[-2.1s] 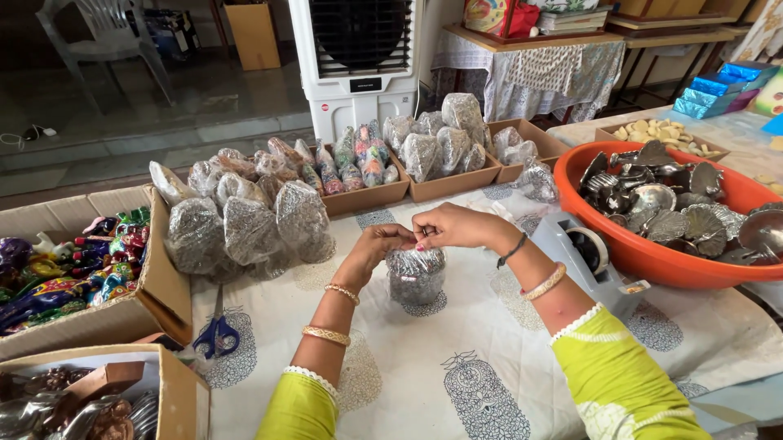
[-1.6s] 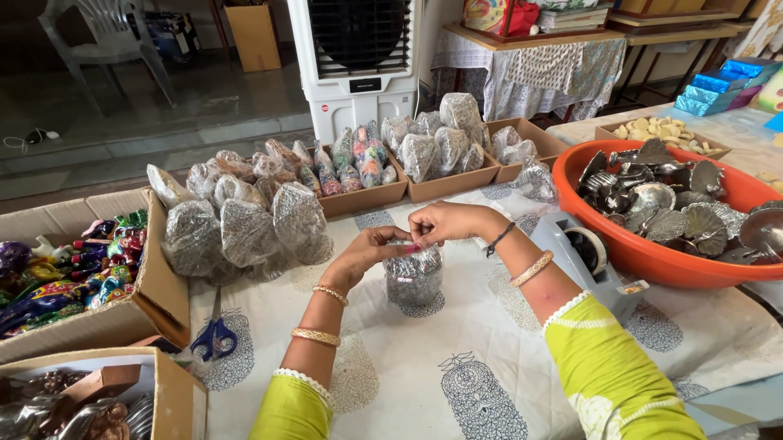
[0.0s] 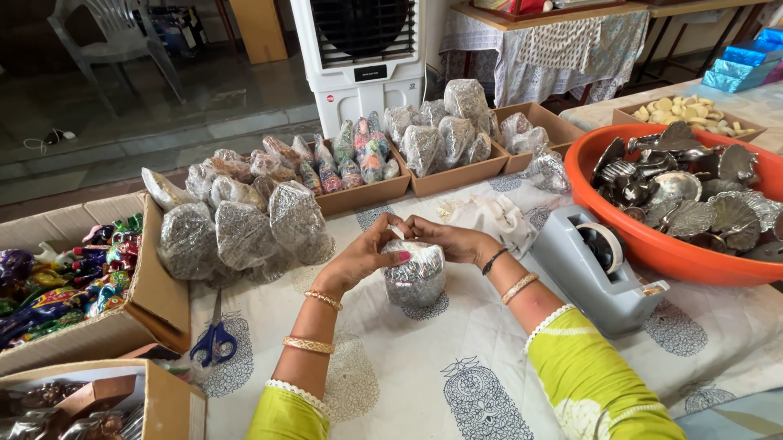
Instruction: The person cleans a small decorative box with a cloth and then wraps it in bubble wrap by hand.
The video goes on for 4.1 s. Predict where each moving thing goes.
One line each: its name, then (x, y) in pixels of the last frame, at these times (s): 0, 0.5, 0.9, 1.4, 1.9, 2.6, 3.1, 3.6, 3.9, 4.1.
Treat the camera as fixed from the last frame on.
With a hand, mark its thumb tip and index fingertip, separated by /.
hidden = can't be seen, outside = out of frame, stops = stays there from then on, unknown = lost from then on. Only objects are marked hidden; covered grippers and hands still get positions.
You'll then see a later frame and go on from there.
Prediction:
small bubble-wrapped decorative box: (414, 274) (415, 277) (414, 277) (418, 275) (411, 262) (420, 250) (411, 250) stops
left hand: (408, 258)/(406, 233) (412, 261)/(414, 239) (408, 257)/(411, 243) (403, 239)/(412, 227) (410, 272)/(400, 222) (382, 237)/(402, 232) (368, 232)/(387, 233) (385, 237)/(383, 220) stops
right hand: (413, 238)/(410, 237) (425, 242)/(425, 235) (423, 287)/(423, 246) (427, 281)/(425, 240) (465, 214)/(443, 213) (448, 267)/(402, 255) (441, 254)/(441, 225) (462, 235)/(438, 223) (455, 235)/(437, 220) (435, 248)/(433, 226)

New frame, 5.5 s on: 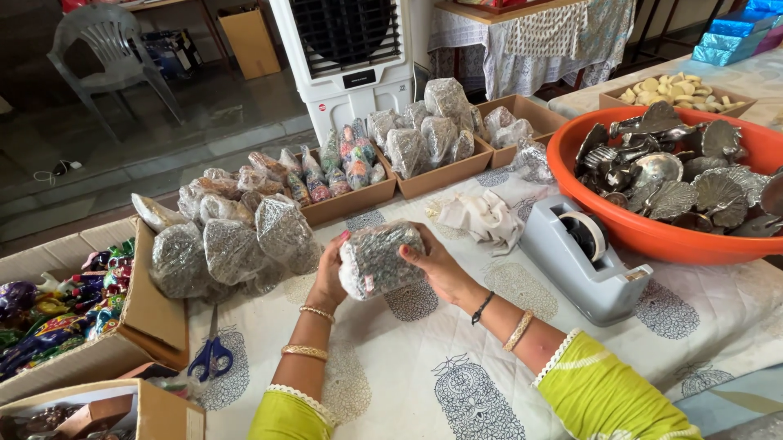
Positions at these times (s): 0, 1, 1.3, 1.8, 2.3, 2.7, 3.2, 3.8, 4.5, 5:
small bubble-wrapped decorative box: (380, 259) (407, 262) (408, 262) (413, 247) (395, 238) (402, 237) (435, 150) (470, 139) (472, 161) (467, 162)
left hand: (343, 238)/(360, 235) (393, 245)/(386, 241) (393, 250)/(386, 235) (401, 256)/(391, 224) (382, 248)/(375, 222) (394, 251)/(380, 216) (384, 236)/(366, 215) (392, 248)/(388, 235) (392, 251)/(389, 239) (394, 253)/(390, 242)
right hand: (406, 251)/(397, 226) (437, 237)/(427, 242) (439, 235)/(430, 239) (448, 215)/(437, 212) (416, 238)/(419, 192) (420, 259)/(409, 209) (454, 167)/(446, 124) (492, 146)/(478, 110) (494, 168)/(478, 136) (485, 171)/(464, 141)

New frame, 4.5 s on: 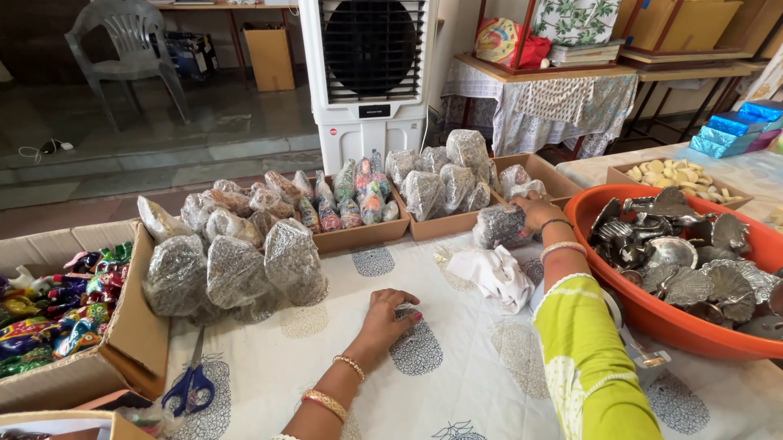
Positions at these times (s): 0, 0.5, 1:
right hand: (525, 238)/(511, 202) (517, 243)/(499, 208) (508, 242)/(495, 208)

